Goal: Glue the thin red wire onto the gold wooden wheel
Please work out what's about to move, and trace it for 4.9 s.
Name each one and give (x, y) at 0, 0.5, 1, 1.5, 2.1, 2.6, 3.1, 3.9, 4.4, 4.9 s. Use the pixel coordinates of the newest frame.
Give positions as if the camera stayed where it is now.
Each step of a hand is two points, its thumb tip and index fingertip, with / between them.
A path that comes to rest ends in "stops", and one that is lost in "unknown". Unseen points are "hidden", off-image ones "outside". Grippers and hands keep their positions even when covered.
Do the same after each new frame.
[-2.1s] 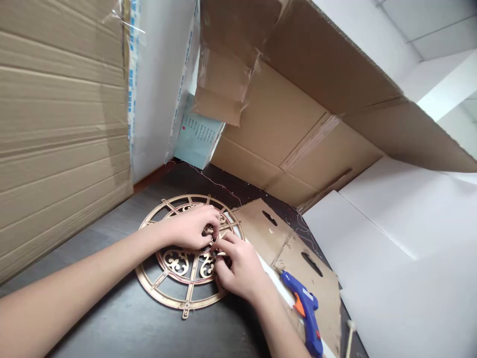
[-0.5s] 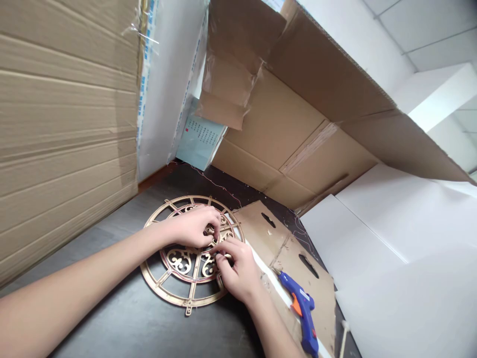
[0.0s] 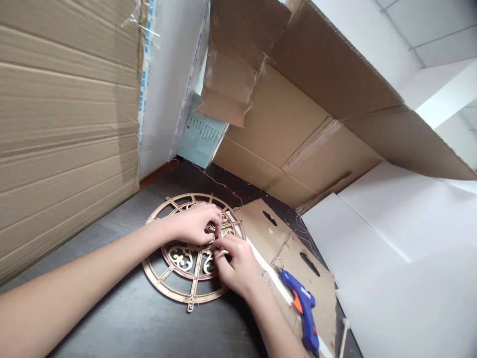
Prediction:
left hand: (210, 236)/(217, 240) (211, 236)/(217, 240) (211, 236)/(218, 239) (209, 237)/(217, 241) (210, 247)/(218, 244) (208, 259)/(214, 247) (209, 252)/(216, 245) (212, 248)/(218, 239) (211, 244)/(218, 241) (214, 244)/(218, 244)
right hand: (221, 255)/(212, 257) (222, 254)/(212, 257) (223, 257)/(212, 258) (221, 258)/(213, 259) (222, 258)/(211, 256) (222, 259)/(209, 259) (225, 256)/(211, 255) (226, 256)/(213, 253) (235, 252)/(224, 251) (286, 271)/(295, 295)

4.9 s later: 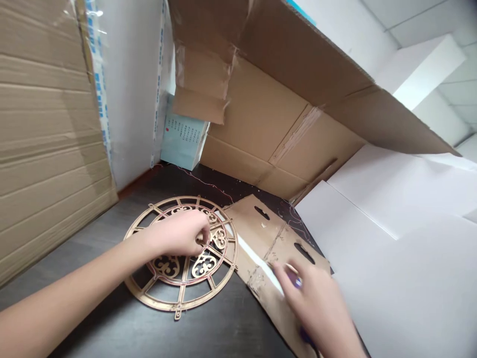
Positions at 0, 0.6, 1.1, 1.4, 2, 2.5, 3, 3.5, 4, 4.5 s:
blue hot glue gun: (298, 283) (294, 288) (299, 282) (274, 289) (251, 277) (247, 273) (249, 270) (248, 269) (248, 272) (250, 273)
left hand: (200, 248)/(206, 248) (201, 239)/(207, 242) (214, 228)/(193, 218) (218, 245)/(202, 225) (219, 247)/(204, 224) (218, 244)/(206, 222) (218, 246)/(208, 222) (219, 247)/(205, 222) stops
right hand: (275, 266)/(286, 289) (283, 292)/(299, 308) (288, 303)/(289, 324) (270, 306)/(274, 320) (246, 294)/(256, 300) (242, 294)/(254, 290) (243, 289)/(255, 290) (243, 289)/(256, 292) (244, 291)/(257, 288) (239, 299)/(259, 291)

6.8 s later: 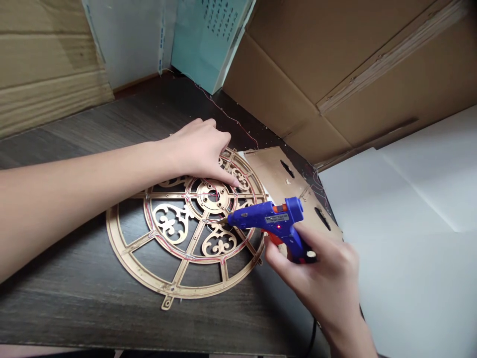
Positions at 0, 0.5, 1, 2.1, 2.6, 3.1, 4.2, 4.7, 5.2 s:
blue hot glue gun: (275, 220) (289, 221) (313, 224) (313, 231) stops
thin wooden stick: hidden hidden hidden (269, 191) (255, 197) (260, 207) (252, 208) (250, 207) (248, 206)
left hand: (236, 184)/(221, 157) (240, 187)/(219, 157) (228, 182)/(229, 175) (219, 215)/(236, 192) (218, 218)/(235, 192) (215, 214)/(234, 192) (211, 209)/(230, 192) stops
right hand: (275, 241)/(285, 247) (278, 241)/(289, 244) (310, 227)/(317, 237) (253, 199)/(247, 217) (269, 203)/(255, 197) (278, 208)/(255, 192) (230, 214)/(225, 219) stops

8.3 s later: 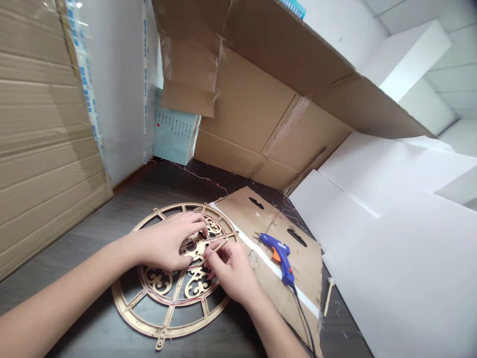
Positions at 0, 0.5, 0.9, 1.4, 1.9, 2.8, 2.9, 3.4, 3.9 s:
thin wooden stick: (218, 248) (217, 248) (221, 245) (222, 245) (218, 247) (224, 211) stops
left hand: (189, 256)/(207, 241) (191, 258)/(208, 239) (190, 257)/(208, 238) (190, 257)/(208, 240) (189, 256)/(206, 241) (209, 223)/(208, 222) (208, 219)/(204, 222) (208, 215)/(202, 218) (207, 216)/(200, 224)
right hand: (207, 251)/(205, 260) (205, 255)/(204, 263) (210, 250)/(208, 257) (209, 251)/(207, 258) (209, 254)/(206, 259) (216, 207)/(211, 216) (216, 208)/(211, 215) (220, 208)/(212, 213) (218, 212)/(210, 214)

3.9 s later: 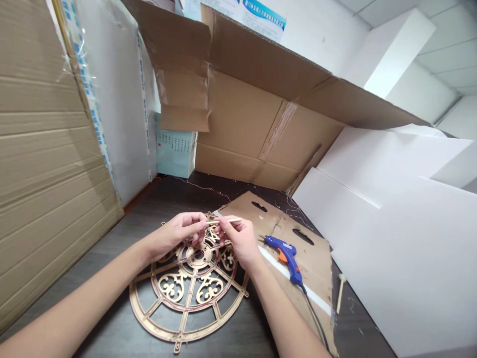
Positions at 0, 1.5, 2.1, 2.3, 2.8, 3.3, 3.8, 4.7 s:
left hand: (210, 226)/(205, 234) (203, 229)/(204, 232) (206, 230)/(207, 232) (205, 231)/(205, 234) (199, 232)/(198, 233) (199, 232)/(198, 233) (196, 228)/(194, 229) (195, 215)/(196, 217)
right hand: (220, 220)/(213, 223) (222, 217)/(214, 223) (222, 218)/(214, 226) (219, 219)/(214, 232) (217, 221)/(210, 233) (219, 220)/(208, 226) (220, 219)/(210, 221) (225, 222)/(222, 237)

